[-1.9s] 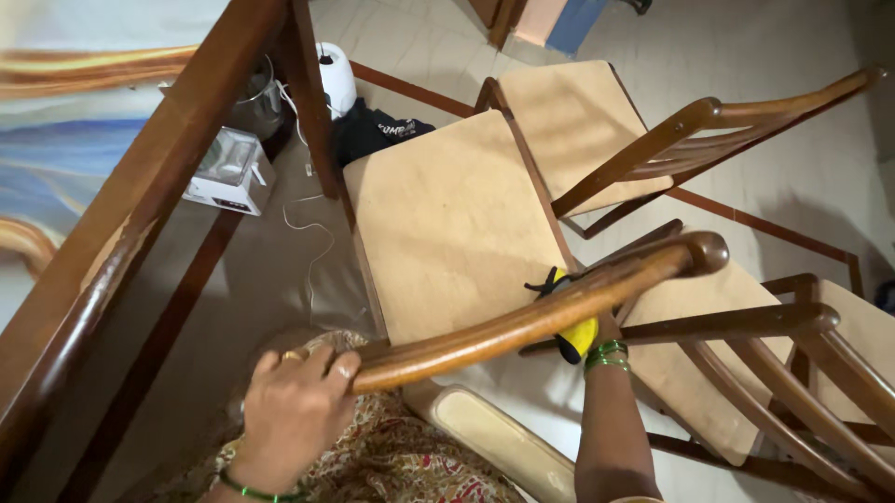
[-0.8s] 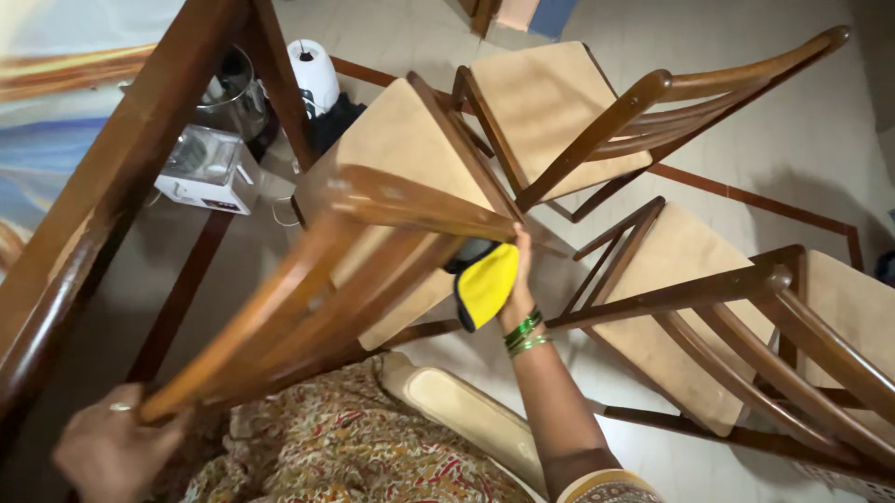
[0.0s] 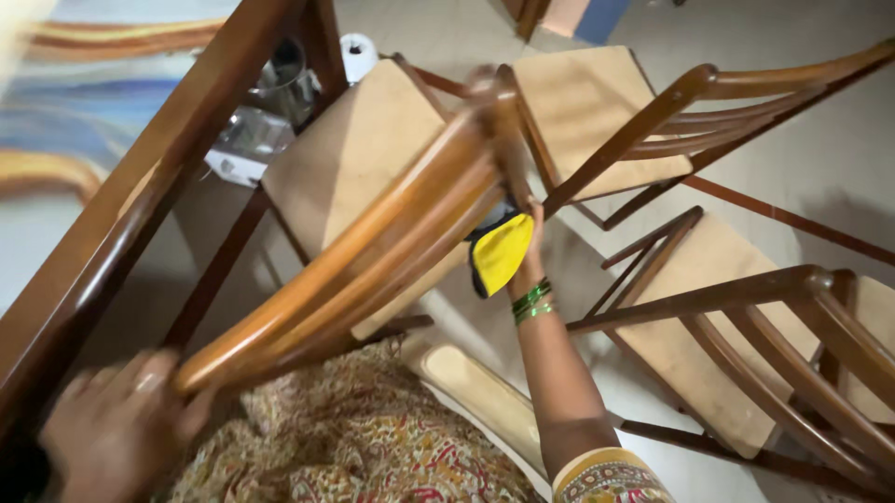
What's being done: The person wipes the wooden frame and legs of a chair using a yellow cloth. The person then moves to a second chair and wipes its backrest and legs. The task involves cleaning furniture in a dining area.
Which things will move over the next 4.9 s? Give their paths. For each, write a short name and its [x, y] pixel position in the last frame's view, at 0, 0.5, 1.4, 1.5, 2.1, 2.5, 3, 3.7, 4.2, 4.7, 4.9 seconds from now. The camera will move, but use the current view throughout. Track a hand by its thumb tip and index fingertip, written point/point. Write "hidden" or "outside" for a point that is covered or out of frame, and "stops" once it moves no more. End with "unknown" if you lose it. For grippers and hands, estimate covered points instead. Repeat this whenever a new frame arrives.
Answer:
yellow cloth with black edge: [501, 251] [533, 295] [551, 233] [552, 233] [595, 199] [613, 191] [549, 180] [680, 151] [653, 181] [686, 214] [634, 198]
wooden chair with beige seat: [385, 224] [436, 239] [436, 177] [443, 179] [468, 158] [480, 148] [436, 116] [408, 88] [427, 92] [441, 98] [433, 94]
wooden chair with beige seat: [615, 129] [615, 129] [615, 129] [615, 129] [615, 129] [615, 129] [615, 129] [608, 112] [617, 120] [638, 145] [628, 128]
left hand: [210, 392]/[175, 379] [386, 261]/[388, 253] [392, 157]/[362, 113] [401, 157]/[362, 118] [476, 165]/[458, 120] [446, 214]/[433, 162] [360, 133]/[352, 63] [471, 127]/[469, 34] [465, 141]/[477, 33] [484, 133]/[496, 35] [564, 175]/[600, 91]
right hand: [531, 200]/[501, 194] [556, 264]/[537, 252] [571, 179]/[612, 165] [575, 178]/[614, 165] [626, 143]/[648, 133] [649, 141]/[674, 123] [579, 127]/[602, 128] [699, 115]/[719, 71] [673, 133]/[669, 117] [706, 173]/[707, 152] [670, 156]/[692, 121]

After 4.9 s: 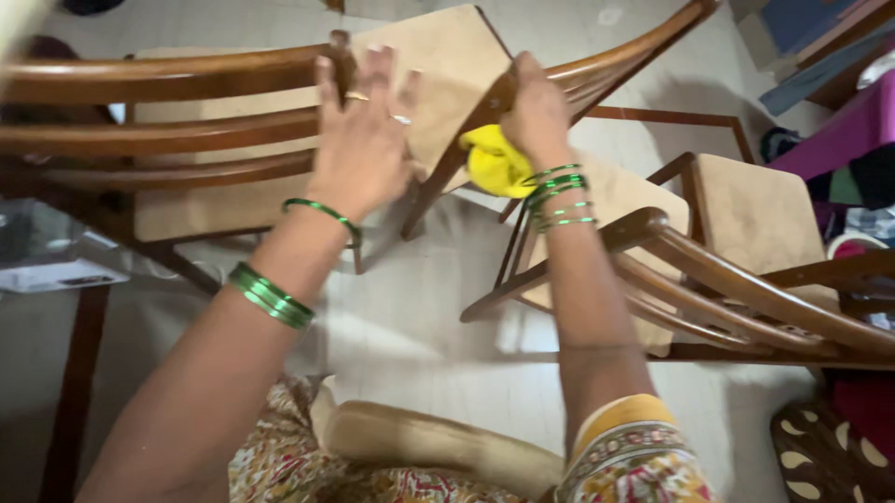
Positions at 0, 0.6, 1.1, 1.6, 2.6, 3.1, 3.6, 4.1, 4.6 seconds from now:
yellow cloth with black edge: [496, 161] [479, 218] [596, 330] [704, 338] [788, 289] [761, 260] [747, 239] [721, 234] [529, 230]
wooden chair with beige seat: [454, 98] [438, 110] [446, 95] [450, 97] [436, 104] [445, 176] [461, 239] [441, 273] [423, 296]
wooden chair with beige seat: [622, 265] [622, 265] [598, 251] [620, 243] [645, 218] [643, 213] [656, 193] [632, 196] [636, 207]
left hand: [412, 170]/[406, 72] [486, 186]/[481, 134] [407, 123]/[396, 98] [409, 127]/[396, 106] [406, 155]/[394, 132] [452, 253]/[443, 249] [410, 333]/[404, 321] [360, 353]/[357, 334] [304, 325]/[299, 292]
right hand: [512, 108]/[517, 66] [483, 172]/[494, 116] [601, 304]/[653, 246] [726, 276]/[758, 288] [856, 242]/[874, 235] [830, 203]/[849, 195] [801, 187]/[822, 173] [697, 177]/[710, 155] [507, 196]/[508, 155]

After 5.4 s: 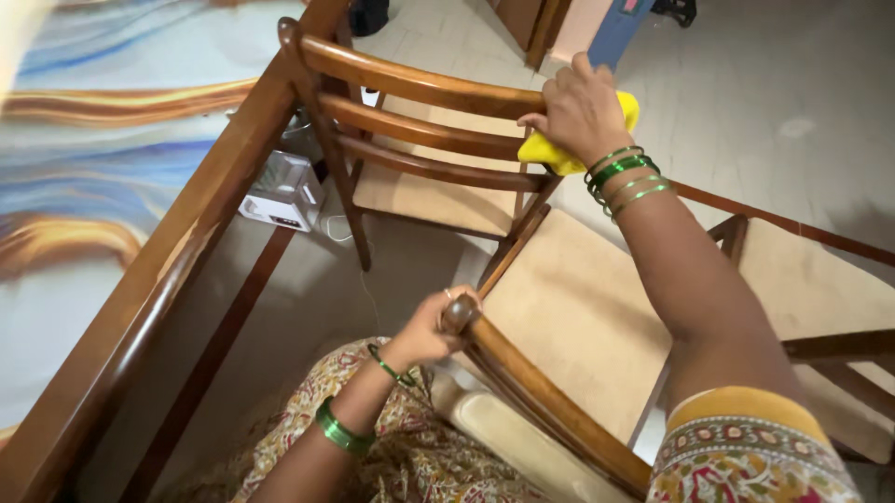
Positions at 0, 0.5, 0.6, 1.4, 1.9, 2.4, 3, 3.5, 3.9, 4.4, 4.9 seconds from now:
yellow cloth with black edge: [562, 147] [527, 183] [519, 206] [547, 167] [602, 117] [637, 125] [648, 163] [753, 451] [671, 380] [671, 389] [599, 385]
wooden chair with beige seat: [441, 154] [444, 142] [446, 147] [488, 106] [511, 92] [523, 95] [517, 89] [352, 133] stops
wooden chair with beige seat: [566, 342] [564, 334] [564, 334] [564, 334] [573, 314] [569, 296] [584, 309] [575, 336] [563, 315] [535, 309] [474, 299]
left hand: [473, 340]/[478, 311] [383, 125]/[352, 131] [411, 113]/[337, 117] [538, 169]/[524, 147] [538, 334]/[530, 310] [550, 291]/[511, 293] [538, 262]/[509, 273] [535, 205]/[512, 215] [508, 130]/[491, 139] [472, 186]/[444, 212] [375, 173]/[344, 214]
right hand: [520, 121]/[558, 97] [503, 150]/[549, 135] [500, 175]/[546, 162] [545, 121]/[571, 105] [621, 66]/[626, 47] [649, 80]/[669, 36] [632, 143]/[673, 71] [718, 474]/[736, 373] [645, 412]/[697, 378] [652, 410]/[694, 392] [590, 409]/[624, 389]

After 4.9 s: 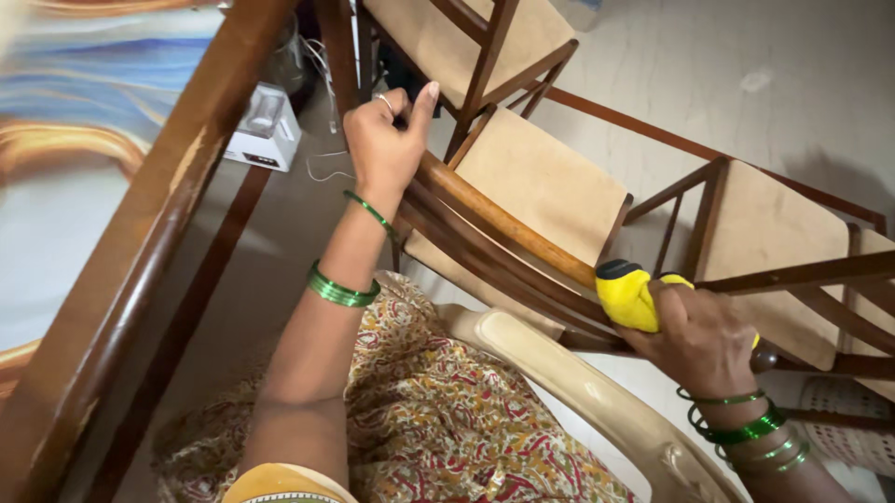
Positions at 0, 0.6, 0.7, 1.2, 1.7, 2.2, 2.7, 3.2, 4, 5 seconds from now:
yellow cloth with black edge: [632, 296] [548, 254] [530, 253] [502, 179] [426, 70] [384, 32] [413, 106] [444, 138] outside [404, 81]
wooden chair with beige seat: [510, 224] [458, 208] [455, 206] [439, 186] [434, 167] [421, 161] [442, 183] [458, 161] [440, 157] [449, 168]
left hand: [435, 85]/[398, 129] [327, 24]/[303, 78] [319, 23]/[304, 75] [389, 111]/[311, 83] [421, 21]/[383, 36] [484, 214]/[433, 151] [501, 238]/[483, 208] [505, 263]/[499, 221] [492, 281]/[485, 238] [496, 281]/[493, 237]
right hand: [622, 319]/[657, 298] [545, 282]/[565, 251] [534, 280]/[552, 246] [502, 208]/[522, 172] [433, 104]/[441, 65] [398, 63]/[402, 35] [434, 153]/[419, 66] [450, 166]/[426, 144] outside [390, 86]/[361, 64]

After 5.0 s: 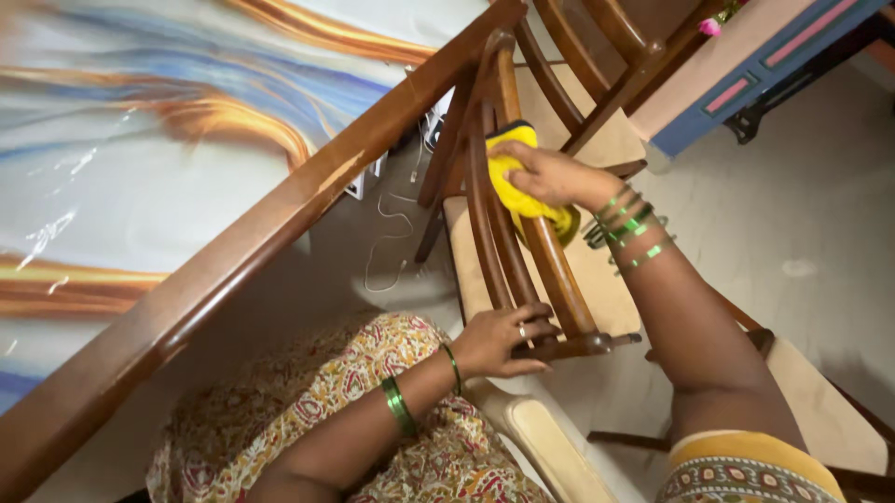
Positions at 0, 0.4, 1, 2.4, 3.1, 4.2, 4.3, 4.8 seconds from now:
yellow cloth with black edge: [522, 179] [500, 94] [525, 189] [488, 124] [545, 249] [496, 136] [495, 138] [495, 130]
wooden chair with beige seat: [531, 258] [523, 252] [531, 234] [530, 237] [538, 231] [502, 236] [499, 236] [494, 226]
left hand: [542, 371]/[551, 330] [517, 335]/[530, 291] [496, 192]/[500, 173] [486, 204]/[490, 187] [493, 199]/[501, 189] [470, 287]/[460, 296] [477, 288]/[466, 302] [480, 278]/[474, 288]
right hand: [510, 179]/[491, 155] [488, 89]/[478, 73] [522, 193]/[509, 175] [477, 125]/[469, 108] [531, 255]/[510, 224] [487, 125]/[472, 98] [486, 126]/[471, 100] [484, 117]/[470, 91]

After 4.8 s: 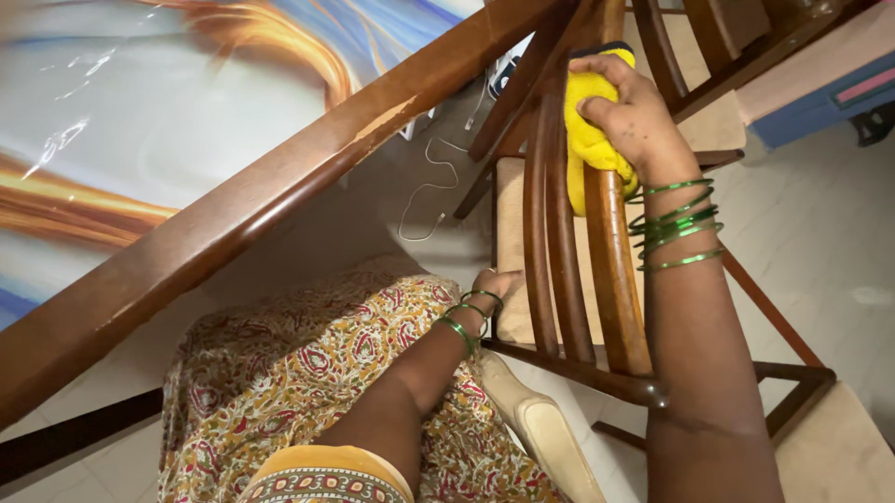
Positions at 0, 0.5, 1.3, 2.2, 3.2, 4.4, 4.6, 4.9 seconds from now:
yellow cloth with black edge: [594, 126] [594, 115] [640, 222] [648, 248] [605, 101] [702, 202] [620, 253] [587, 209]
wooden chair with beige seat: [573, 245] [581, 244] [627, 250] stops
left hand: [522, 272]/[512, 279] [521, 268]/[510, 274] [512, 244]/[514, 245] [552, 227]/[552, 223] [680, 331]/[671, 243] [569, 288]/[560, 219] [573, 291]/[564, 223] [575, 299]/[562, 230]
right hand: [585, 108]/[574, 71] [584, 104]/[575, 63] [628, 217]/[610, 167] [640, 250]/[629, 197] [596, 77]/[609, 48] [693, 214]/[691, 191] [609, 262]/[615, 235] [567, 215]/[567, 205]

